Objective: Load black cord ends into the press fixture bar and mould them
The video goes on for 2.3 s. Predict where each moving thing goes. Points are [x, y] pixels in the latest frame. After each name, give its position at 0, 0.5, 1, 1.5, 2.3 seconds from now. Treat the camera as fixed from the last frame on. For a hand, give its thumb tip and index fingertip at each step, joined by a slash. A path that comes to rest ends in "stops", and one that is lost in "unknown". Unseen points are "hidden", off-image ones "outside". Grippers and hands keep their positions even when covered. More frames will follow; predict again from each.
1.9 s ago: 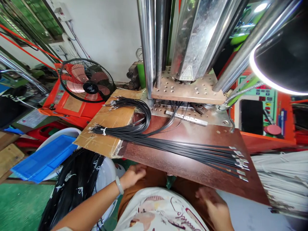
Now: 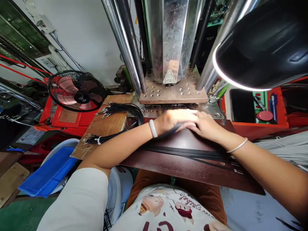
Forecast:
bunch of black cords with metal ends: [166, 133] [163, 129] [180, 154] [182, 167] [181, 166]
left hand: [193, 125]/[199, 124] [183, 121]/[185, 117] [180, 130]/[189, 129] [180, 142]/[189, 144] [176, 139]/[182, 142]
right hand: [185, 125]/[183, 121] [182, 131]/[181, 125] [197, 137]/[193, 138] [197, 147]/[189, 147] [200, 150]/[192, 148]

